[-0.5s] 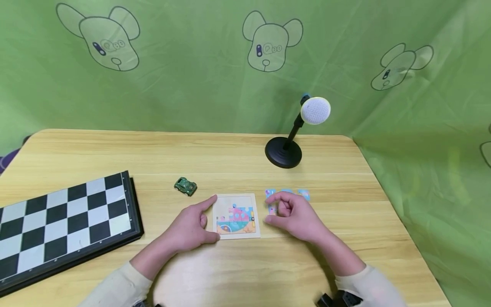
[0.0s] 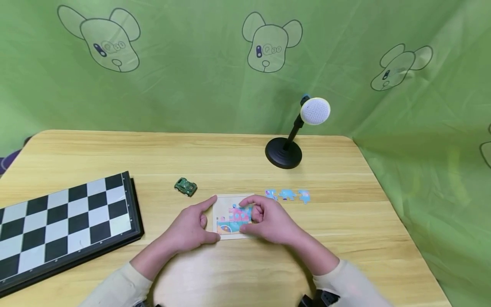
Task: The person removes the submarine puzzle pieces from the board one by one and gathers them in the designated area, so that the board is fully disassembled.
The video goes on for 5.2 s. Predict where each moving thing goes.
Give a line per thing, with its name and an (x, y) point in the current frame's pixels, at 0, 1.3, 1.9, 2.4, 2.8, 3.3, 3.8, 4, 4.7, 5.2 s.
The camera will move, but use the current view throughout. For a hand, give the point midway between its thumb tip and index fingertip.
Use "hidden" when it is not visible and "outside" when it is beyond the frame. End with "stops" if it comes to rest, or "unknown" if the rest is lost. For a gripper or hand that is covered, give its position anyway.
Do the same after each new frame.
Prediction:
pink center puzzle piece: (236, 214) (234, 213) (236, 216) (259, 215) (277, 214) (291, 211) stops
right hand: (252, 217) (246, 217) (248, 219) (272, 219) (290, 216) (302, 214) (304, 214) (304, 214) (274, 216) (259, 216)

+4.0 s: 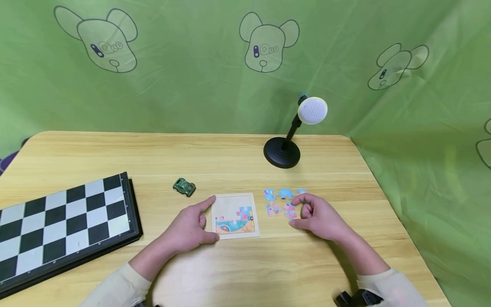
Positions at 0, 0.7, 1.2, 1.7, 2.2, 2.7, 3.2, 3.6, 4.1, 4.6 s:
blue edge puzzle piece with pink tab: (246, 212) (246, 212) (246, 212) (246, 213) (246, 212) (244, 214) (243, 217) (245, 219) (268, 215) (291, 214)
right hand: (302, 213) (272, 215) (257, 216) (255, 218) (256, 217) (256, 216) (259, 217) (263, 219) (285, 216) (307, 215)

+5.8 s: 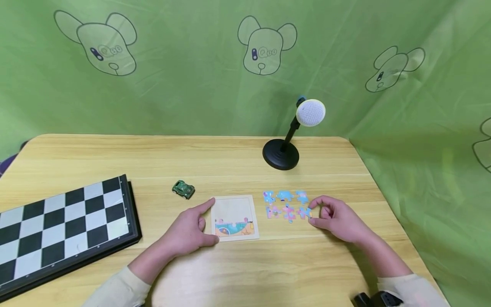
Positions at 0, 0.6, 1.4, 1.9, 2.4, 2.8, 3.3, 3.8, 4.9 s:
right hand: (320, 213) (312, 210) (263, 219) (244, 222) (240, 222) (239, 224) (239, 226) (240, 225) (236, 227)

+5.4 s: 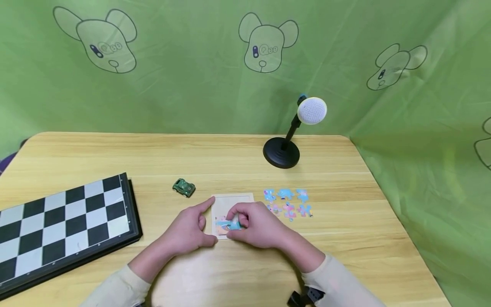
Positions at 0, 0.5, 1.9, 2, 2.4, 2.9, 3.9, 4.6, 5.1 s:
teal corner puzzle piece with orange porthole: (223, 227) (248, 230) (276, 232) stops
right hand: (240, 228) (262, 230) (289, 232) (287, 230) (273, 225) (256, 224) (255, 224) (249, 228) (250, 232)

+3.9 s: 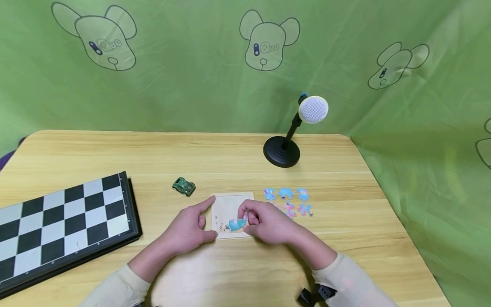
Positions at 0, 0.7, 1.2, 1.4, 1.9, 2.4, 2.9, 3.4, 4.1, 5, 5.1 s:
teal edge puzzle piece: (236, 225) (236, 225) (236, 230) (237, 232) (247, 230) (275, 229) (293, 230) (295, 231) hidden hidden hidden
right hand: (255, 223) (249, 227) (250, 231) (251, 233) (262, 231) (289, 231) (305, 231) (309, 233) (284, 224) (261, 218) (261, 219)

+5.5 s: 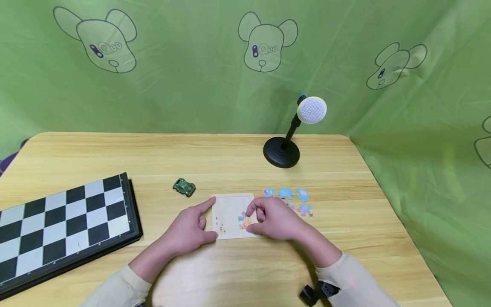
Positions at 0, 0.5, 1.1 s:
orange corner puzzle piece: (245, 223) (258, 224) (287, 229)
right hand: (259, 222) (272, 224) (299, 230)

